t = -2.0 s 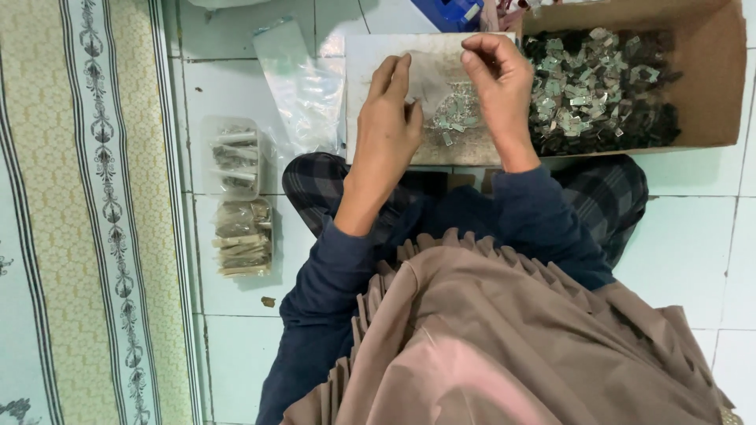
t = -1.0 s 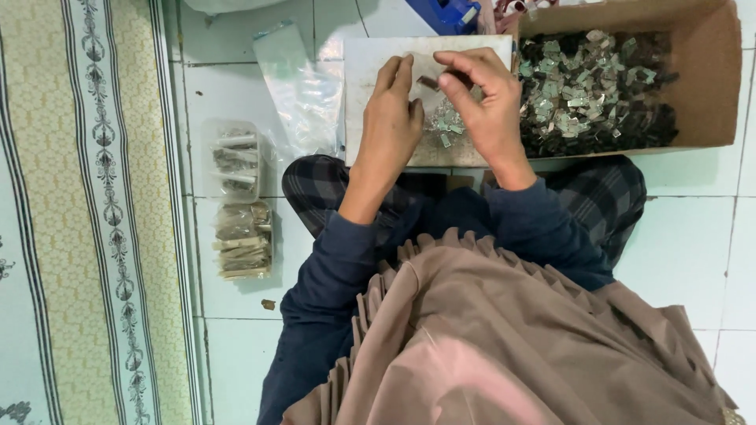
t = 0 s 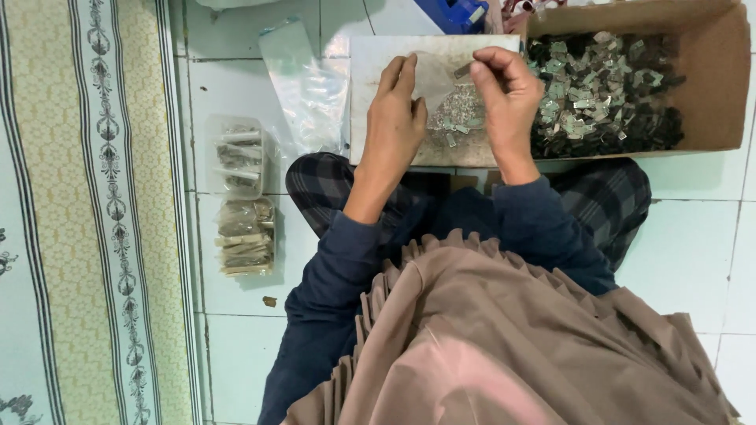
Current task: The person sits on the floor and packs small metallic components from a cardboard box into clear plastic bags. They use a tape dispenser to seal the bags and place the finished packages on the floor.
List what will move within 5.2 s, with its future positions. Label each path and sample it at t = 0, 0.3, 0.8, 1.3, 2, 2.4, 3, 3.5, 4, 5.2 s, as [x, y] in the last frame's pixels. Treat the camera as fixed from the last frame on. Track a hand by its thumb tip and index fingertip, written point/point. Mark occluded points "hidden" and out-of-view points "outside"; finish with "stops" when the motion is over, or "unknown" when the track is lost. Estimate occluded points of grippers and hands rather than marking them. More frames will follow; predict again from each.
small clear plastic bag: [435, 83] [430, 80] [423, 80] [429, 96] [435, 88] [448, 91] [447, 77] [444, 80] [442, 80] [434, 82]
small flat metal clip: hidden hidden [452, 116] [424, 83] hidden hidden hidden hidden hidden hidden
small flat metal clip: hidden hidden hidden hidden [464, 126] [474, 81] hidden hidden hidden hidden
small flat metal clip: hidden hidden hidden hidden hidden hidden [476, 125] [484, 98] [468, 84] hidden
left hand: [417, 100]/[411, 55] [414, 98]/[407, 52] [410, 98]/[400, 51] [415, 106]/[408, 62] [423, 104]/[417, 60] [431, 106]/[429, 59] [430, 93]/[427, 46] [430, 98]/[428, 53] [429, 96]/[423, 49] [418, 100]/[411, 52]
right hand: [473, 68]/[473, 61] [465, 72]/[466, 61] [453, 118]/[452, 112] [445, 73]/[445, 63] [465, 130]/[466, 124] [474, 85]/[479, 82] [474, 130]/[479, 113] [482, 105]/[487, 103] [460, 89]/[464, 82] [457, 69]/[458, 66]

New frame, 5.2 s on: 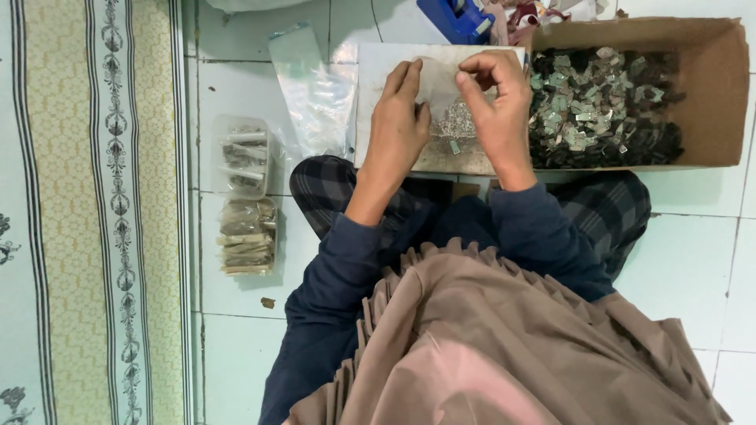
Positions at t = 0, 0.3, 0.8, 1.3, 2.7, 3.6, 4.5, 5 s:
small clear plastic bag: [438, 89] [447, 81] [450, 87] [447, 86] [435, 142] [440, 143] [464, 156] [455, 139]
small flat metal clip: [455, 146] [456, 132] [471, 116] hidden hidden hidden hidden hidden
left hand: [422, 105]/[417, 59] [434, 98]/[429, 49] [434, 105]/[433, 57] [429, 103]/[427, 54] [424, 123]/[427, 107] [439, 120]/[438, 98] [469, 138]/[473, 110] [445, 170]/[440, 145]
right hand: [461, 76]/[462, 73] [454, 133]/[454, 117] [467, 121]/[471, 117] [474, 89]/[471, 69] [439, 157]/[438, 151] [446, 158]/[444, 148] [472, 176]/[466, 168] [471, 152]/[472, 145]

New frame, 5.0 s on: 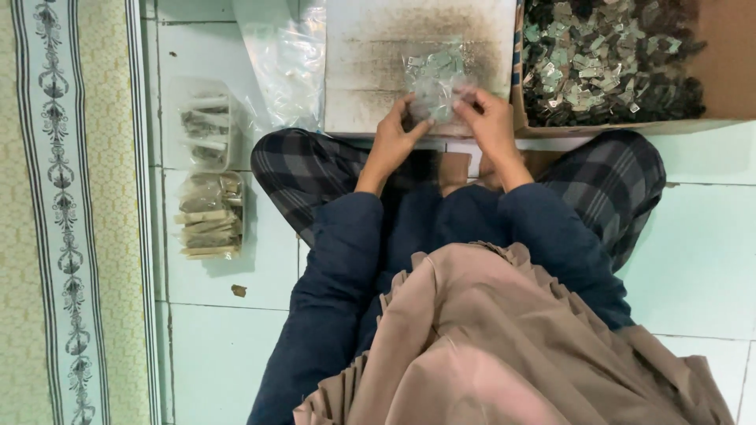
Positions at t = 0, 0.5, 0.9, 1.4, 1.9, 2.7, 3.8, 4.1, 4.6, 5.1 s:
small clear plastic bag: [436, 85] [437, 87] [434, 85] [428, 87] [425, 87] [429, 72] [428, 60] [429, 56] stops
left hand: [425, 122]/[419, 93] [417, 106]/[404, 84] [411, 103]/[397, 79] [402, 103]/[394, 73] [395, 115]/[395, 80] [453, 118]/[439, 75] [426, 103]/[427, 91] [410, 81]/[410, 73] [405, 70]/[409, 62] [414, 84]/[413, 72]
right hand: [455, 100]/[456, 92] [464, 101]/[477, 73] [466, 105]/[485, 68] [461, 107]/[470, 69] [454, 116]/[456, 77] [462, 106]/[449, 91] [444, 94]/[441, 81] [453, 83]/[452, 80] [452, 63]/[450, 67] [443, 79]/[448, 70]

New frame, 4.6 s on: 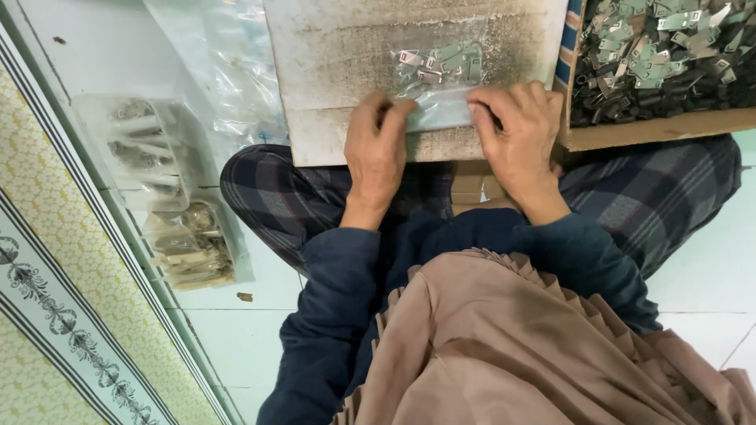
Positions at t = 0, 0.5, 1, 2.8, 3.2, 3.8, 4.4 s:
small clear plastic bag: [439, 83] [441, 82] [440, 78] [437, 71] stops
left hand: [404, 108]/[410, 101] [419, 128]/[416, 116] [409, 109]/[396, 112] [432, 132]/[452, 94] stops
right hand: [473, 100]/[471, 99] [460, 124]/[467, 111] [470, 105]/[489, 104] [480, 61]/[488, 66] unknown

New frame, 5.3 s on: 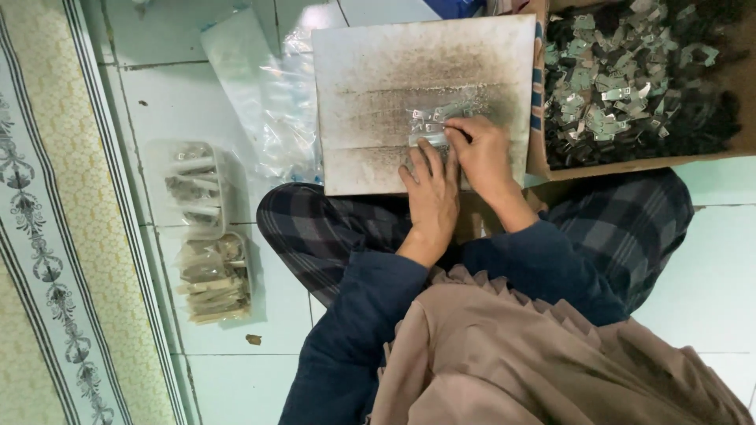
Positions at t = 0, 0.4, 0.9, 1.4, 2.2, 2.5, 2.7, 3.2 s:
small clear plastic bag: [439, 123] [439, 122] [437, 123] [426, 134] [222, 227] [192, 228] stops
left hand: [449, 171]/[450, 141] [445, 169]/[448, 141] [444, 167]/[444, 138] [426, 183]/[423, 152] [211, 232]/[207, 228] [180, 254]/[156, 267] [192, 235]/[168, 232] [429, 98]/[437, 70]
right hand: [446, 128]/[444, 121] [444, 131]/[456, 94] [449, 113]/[465, 89] [428, 126]/[438, 128] [225, 230]/[211, 226] [211, 232]/[201, 227] [229, 208]/[223, 197] [469, 73]/[466, 56]

